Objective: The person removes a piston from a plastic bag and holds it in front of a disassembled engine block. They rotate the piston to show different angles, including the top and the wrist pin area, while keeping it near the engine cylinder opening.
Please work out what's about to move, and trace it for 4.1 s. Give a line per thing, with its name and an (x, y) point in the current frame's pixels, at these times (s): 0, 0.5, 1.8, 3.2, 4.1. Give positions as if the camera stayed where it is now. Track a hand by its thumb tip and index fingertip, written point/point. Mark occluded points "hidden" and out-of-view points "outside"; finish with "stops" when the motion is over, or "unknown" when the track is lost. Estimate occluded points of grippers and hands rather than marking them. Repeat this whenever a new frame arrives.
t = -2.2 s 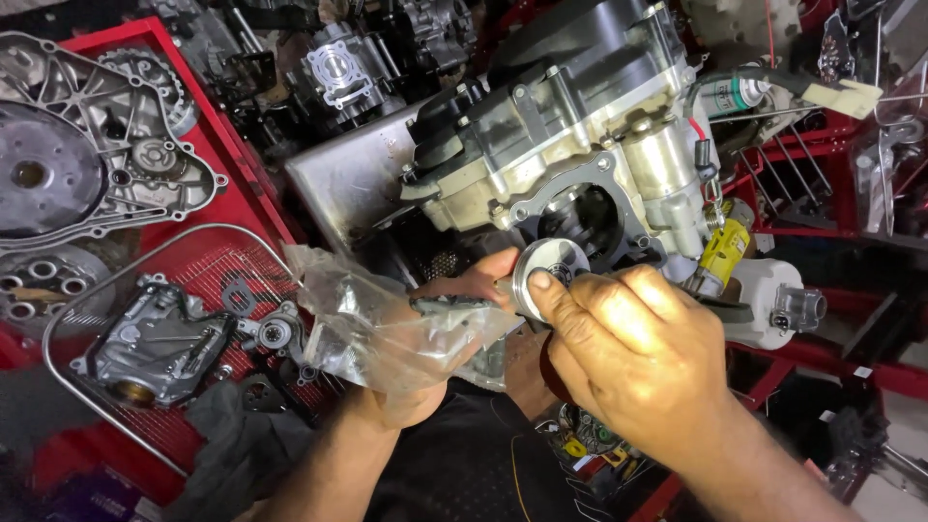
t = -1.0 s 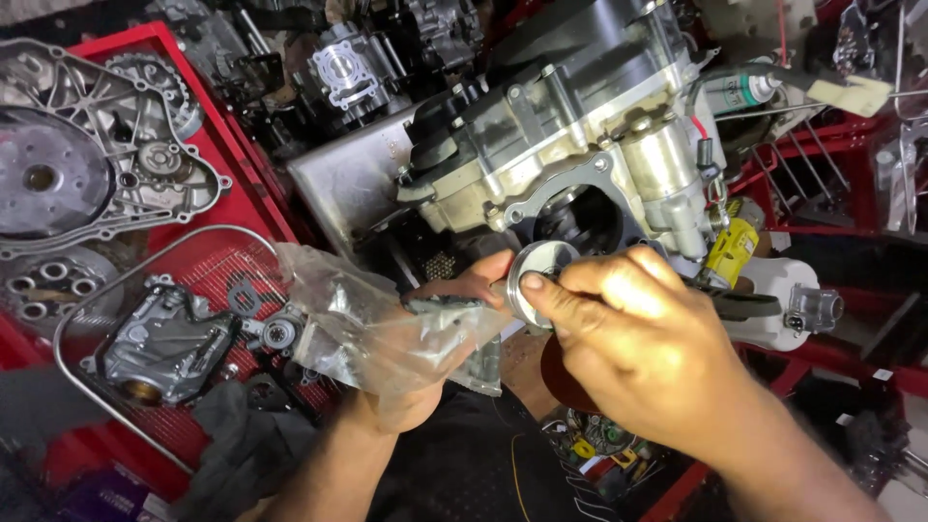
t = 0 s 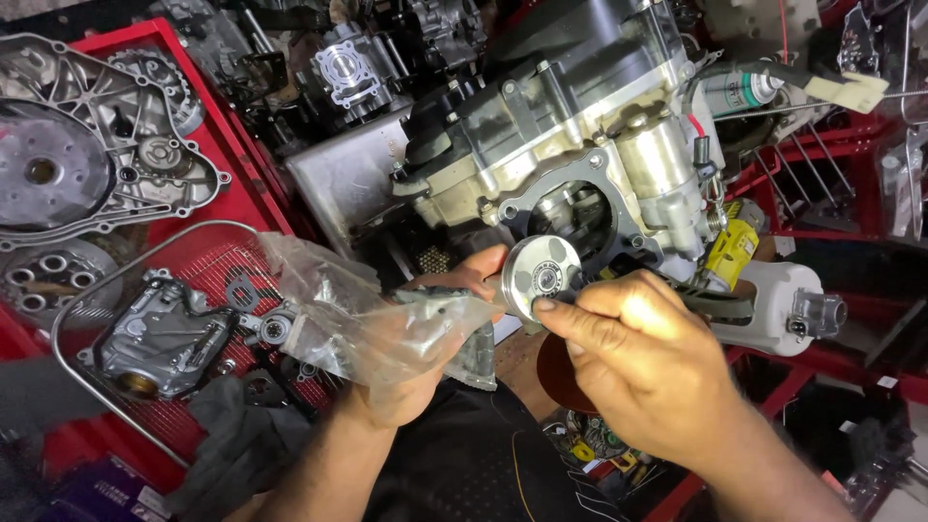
left hand: (426, 329)/(472, 288) (411, 329)/(471, 291) (416, 348)/(470, 298) (434, 328)/(480, 298) (447, 324)/(475, 292)
right hand: (578, 333)/(548, 302) (581, 325)/(548, 302) (579, 309)/(554, 297) (582, 329)/(550, 311) (582, 332)/(553, 309)

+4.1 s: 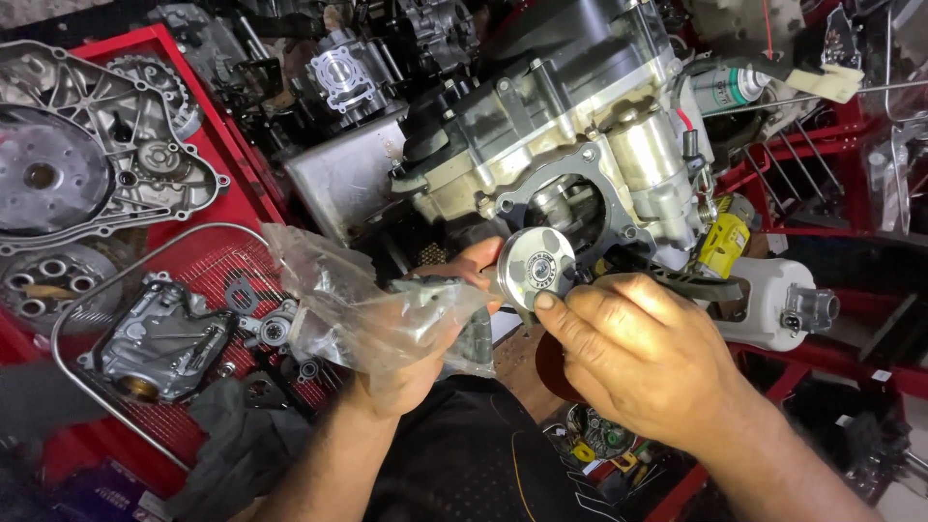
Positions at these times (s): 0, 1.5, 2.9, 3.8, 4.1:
right hand: (577, 320)/(549, 298) (554, 330)/(545, 301) (605, 291)/(573, 252) (593, 303)/(570, 258) (605, 291)/(579, 252)

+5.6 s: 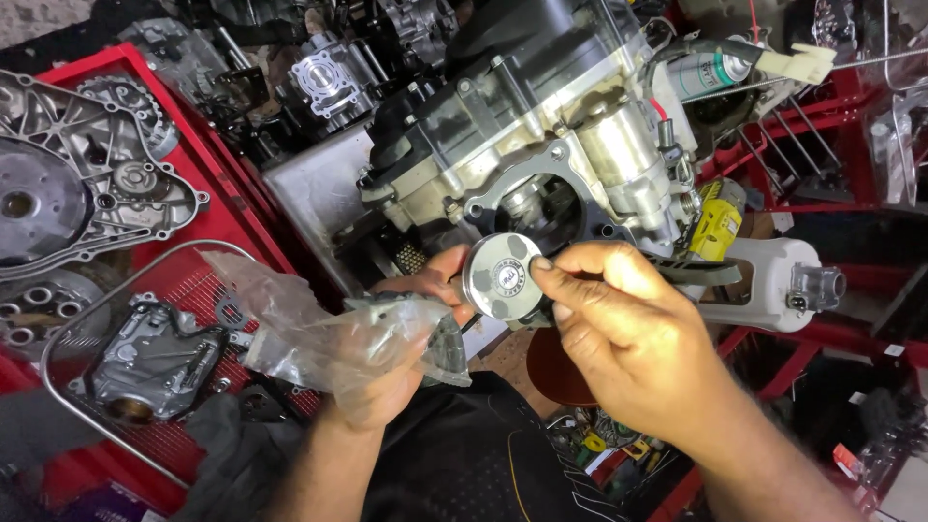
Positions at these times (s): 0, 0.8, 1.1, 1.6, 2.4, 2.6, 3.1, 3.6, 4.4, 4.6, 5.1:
left hand: (398, 321)/(442, 291) (407, 326)/(438, 298) (377, 316)/(437, 301) (397, 328)/(441, 305) (395, 321)/(450, 308) (373, 316)/(447, 309) (379, 320)/(448, 308) (388, 326)/(446, 308) (420, 334)/(444, 302) (407, 328)/(444, 299) (423, 343)/(438, 307)
right hand: (562, 307)/(540, 261) (577, 297)/(549, 270) (565, 300)/(539, 274) (546, 293)/(555, 294) (549, 280)/(549, 268) (542, 281)/(554, 271) (569, 316)/(558, 279) (574, 332)/(556, 292) (574, 337)/(554, 287) (575, 325)/(553, 279) (564, 294)/(542, 254)

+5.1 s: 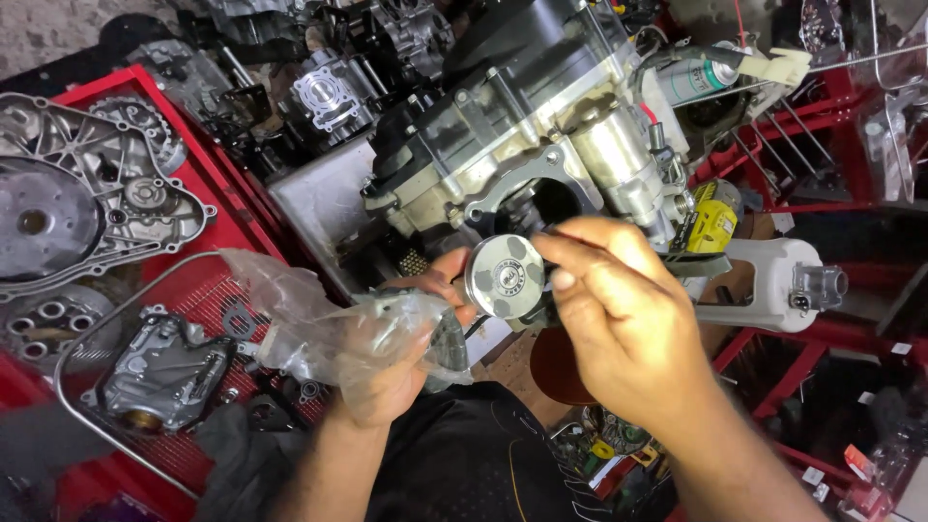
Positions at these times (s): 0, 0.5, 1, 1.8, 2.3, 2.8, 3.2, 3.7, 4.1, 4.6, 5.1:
clear plastic parts bag: (348, 329) (345, 330) (348, 326) (345, 339) (341, 337) (347, 343) (346, 336) (345, 336) (349, 332) (353, 334) (340, 398)
left hand: (428, 331)/(442, 295) (415, 331)/(434, 301) (398, 326)/(439, 292) (388, 345)/(434, 300) (421, 334)/(438, 296) (425, 338)/(440, 294) (421, 334)/(436, 293) (413, 333)/(435, 290) (419, 331)/(436, 295) (427, 328)/(441, 297) (406, 376)/(417, 341)
right hand: (562, 277)/(540, 241) (542, 268)/(524, 239) (543, 261)/(522, 231) (541, 272)/(514, 247) (559, 272)/(544, 247) (568, 281)/(531, 250) (569, 291)/(538, 276) (570, 285)/(543, 272) (581, 285)/(544, 269) (613, 388)/(604, 358) (609, 450)/(609, 421)

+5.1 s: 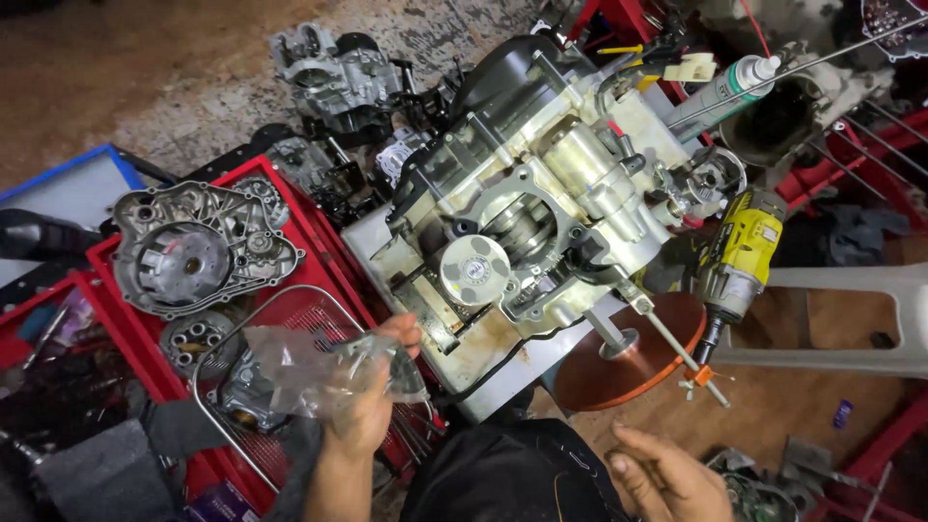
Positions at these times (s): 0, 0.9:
clear plastic parts bag: (331, 370) (475, 482)
left hand: (388, 357)/(401, 330) (506, 479)/(502, 464)

